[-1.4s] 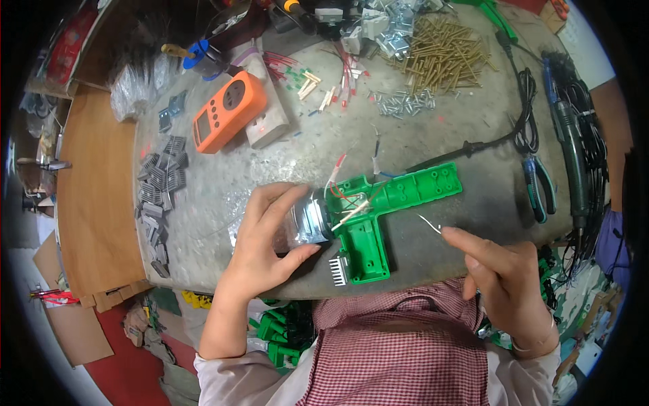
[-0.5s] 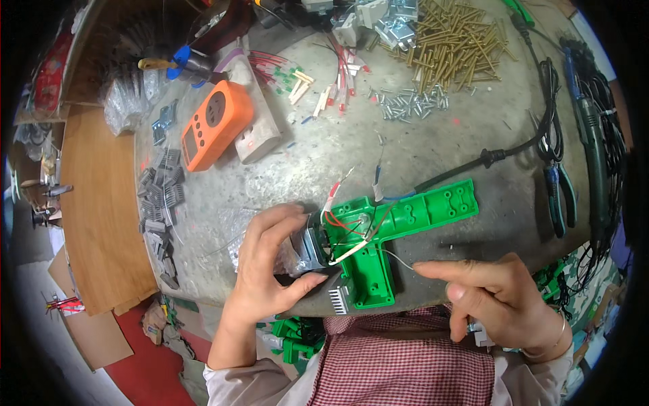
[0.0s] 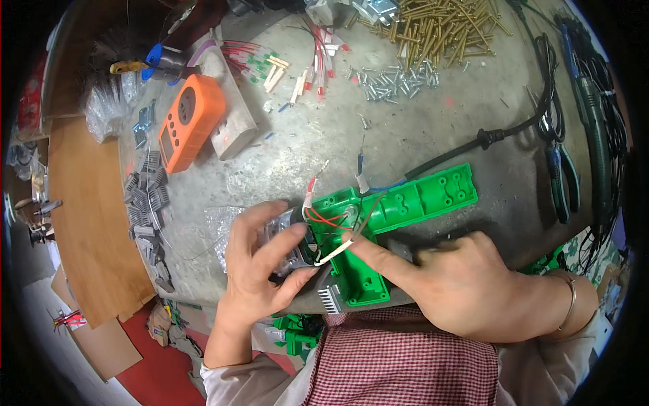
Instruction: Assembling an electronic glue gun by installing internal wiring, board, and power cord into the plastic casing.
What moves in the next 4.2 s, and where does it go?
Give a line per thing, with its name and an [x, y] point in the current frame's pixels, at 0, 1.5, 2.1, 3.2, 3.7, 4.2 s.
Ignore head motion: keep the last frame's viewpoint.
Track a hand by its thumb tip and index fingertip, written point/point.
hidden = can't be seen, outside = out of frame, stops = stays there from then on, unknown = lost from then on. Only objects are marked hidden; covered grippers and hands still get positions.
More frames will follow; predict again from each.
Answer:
green plastic casing half: [373, 221] [357, 235] [360, 227] stops
shiny metal heating plate in plastic wrap: [276, 241] [263, 242] stops
white and metal thermostat switch: hidden [410, 333] [427, 270] [414, 235] [402, 243] [399, 249]
left hand: [319, 268]/[295, 224] [375, 308]/[388, 298] [372, 297]/[365, 296] [376, 284]/[361, 283] [367, 278]/[357, 281] [362, 279]/[351, 284]
right hand: [418, 279]/[359, 233] [389, 342]/[388, 246] [419, 299]/[418, 245] [410, 249]/[426, 216] [410, 261]/[413, 210] [406, 257]/[404, 233]

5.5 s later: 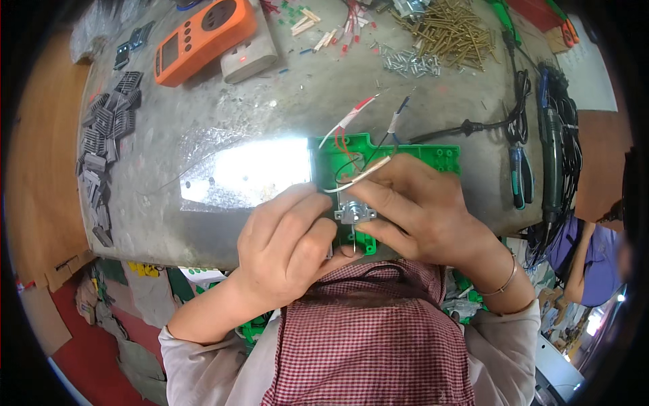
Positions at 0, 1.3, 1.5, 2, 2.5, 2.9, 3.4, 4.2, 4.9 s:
black and yellow soldering iron: hidden hidden hidden hidden outside outside [558, 57] [504, 121] [480, 140]
thin solder wire: [162, 187] [162, 187] [162, 187] [162, 187] [162, 187] [162, 187] [116, 186] [148, 196] [145, 211]
white sleeved wire: [363, 174] [350, 184] [348, 185] [329, 193] [328, 193] [328, 193] [328, 193] hidden hidden
left hand: [353, 246]/[329, 221] [340, 245]/[341, 238] [341, 243]/[336, 240] [336, 241]/[333, 237] [339, 241]/[334, 237] [354, 274]/[339, 242] [204, 159]/[200, 150] [297, 211]/[325, 173] [285, 216]/[291, 203]
right hand: [368, 225]/[351, 186] [381, 178]/[380, 167] [383, 186]/[370, 172] [379, 200]/[363, 193] [395, 182]/[368, 177] outside [590, 68]/[572, 41] [528, 98]/[503, 95] [520, 107]/[488, 102]

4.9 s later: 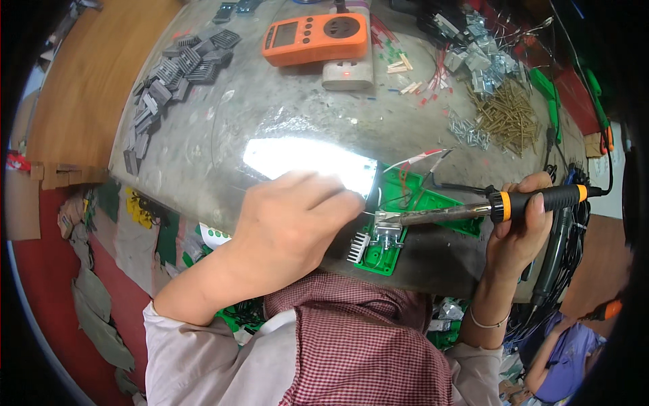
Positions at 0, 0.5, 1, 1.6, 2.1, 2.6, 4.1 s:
thin solder wire: [220, 152] [216, 160] [219, 161] [224, 164] [229, 163] [209, 137] [209, 137]
red wire with white sleeve: [418, 157] [418, 157] [418, 157] [418, 157] [418, 157] [418, 157] [395, 188]
left hand: [333, 215]/[347, 206] [347, 212]/[355, 204] [351, 215]/[358, 206] [353, 216]/[363, 207] [360, 224]/[371, 208] [352, 138]/[364, 113] [386, 201]/[401, 176]
right hand: [542, 192]/[519, 183] [538, 195]/[519, 182] [537, 197]/[517, 184] [538, 207]/[520, 190] [538, 207]/[522, 190] [534, 206]/[517, 190] [536, 192]/[517, 182]

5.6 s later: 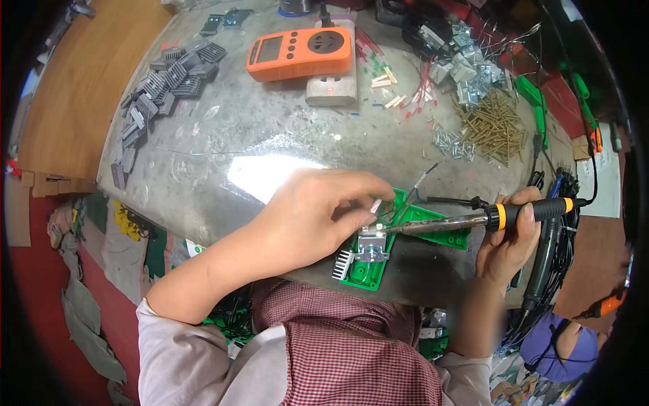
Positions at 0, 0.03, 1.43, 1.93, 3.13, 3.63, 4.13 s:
thin solder wire: [195, 154] [195, 154] [195, 154] [195, 154] [216, 158] [221, 148] [221, 150]
left hand: [365, 218]/[385, 194] [366, 218]/[385, 194] [369, 222]/[387, 198] [363, 226]/[388, 193] [334, 230]/[351, 221] [348, 223]/[371, 204] [346, 222]/[369, 203]
right hand: [531, 204]/[514, 200] [530, 204]/[514, 200] [531, 210]/[515, 205] [530, 205]/[515, 201] [522, 192]/[508, 189] stops

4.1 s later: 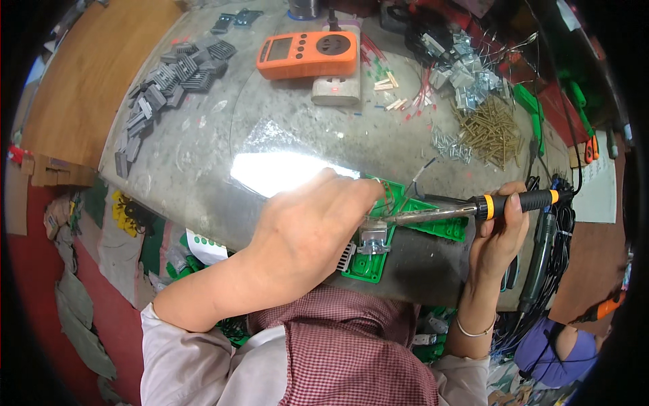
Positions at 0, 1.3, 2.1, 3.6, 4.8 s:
black and yellow soldering iron: [490, 206] [491, 208] [489, 208] [489, 210] [433, 15]
thin solder wire: [231, 137] [218, 168] hidden [207, 147] [207, 147]
black power cord with blue lead: [469, 201] [469, 201] [466, 201] [464, 187] [467, 184]
left hand: [347, 215]/[369, 195] [329, 183]/[341, 174] [433, 170]/[423, 176] [379, 206]/[388, 187] [379, 211]/[392, 192]
right hand: [517, 192]/[501, 188] [516, 193]/[503, 191] [514, 194]/[500, 189] [516, 196]/[503, 193] [458, 53]/[462, 30]

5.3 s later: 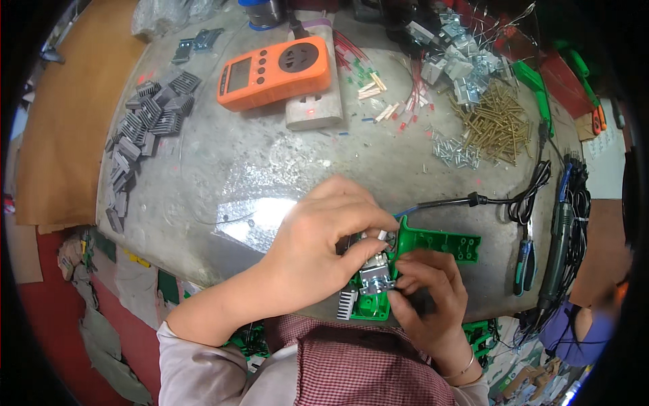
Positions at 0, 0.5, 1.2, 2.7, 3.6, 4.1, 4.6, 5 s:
left hand: [376, 246]/[387, 228] [379, 246]/[389, 227] [378, 246]/[390, 225] [371, 256]/[381, 247] [353, 263]/[364, 254] [354, 270]/[368, 259] [350, 264]/[370, 254] [347, 260]/[363, 252]
right hand: [388, 293]/[398, 265] [378, 298]/[386, 260] [376, 300]/[388, 268] [374, 296]/[390, 271] [372, 298]/[385, 277] stops

